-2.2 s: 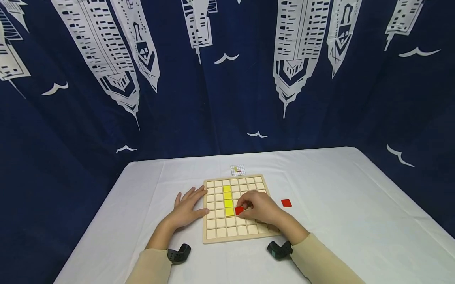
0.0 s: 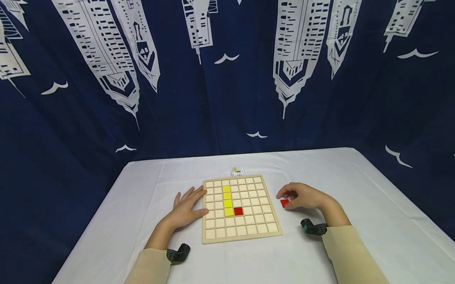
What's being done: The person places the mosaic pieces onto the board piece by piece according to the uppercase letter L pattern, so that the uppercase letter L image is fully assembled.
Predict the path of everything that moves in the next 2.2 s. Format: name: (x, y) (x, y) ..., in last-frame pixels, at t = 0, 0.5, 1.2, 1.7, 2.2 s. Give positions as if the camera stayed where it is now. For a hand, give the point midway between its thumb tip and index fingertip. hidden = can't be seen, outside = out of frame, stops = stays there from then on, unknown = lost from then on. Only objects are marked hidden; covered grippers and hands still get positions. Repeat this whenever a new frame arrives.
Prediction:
red square mosaic tile: (284, 203) (284, 203) (279, 200) (263, 201) hidden
right hand: (286, 203) (287, 204) (282, 200) (266, 202) unknown

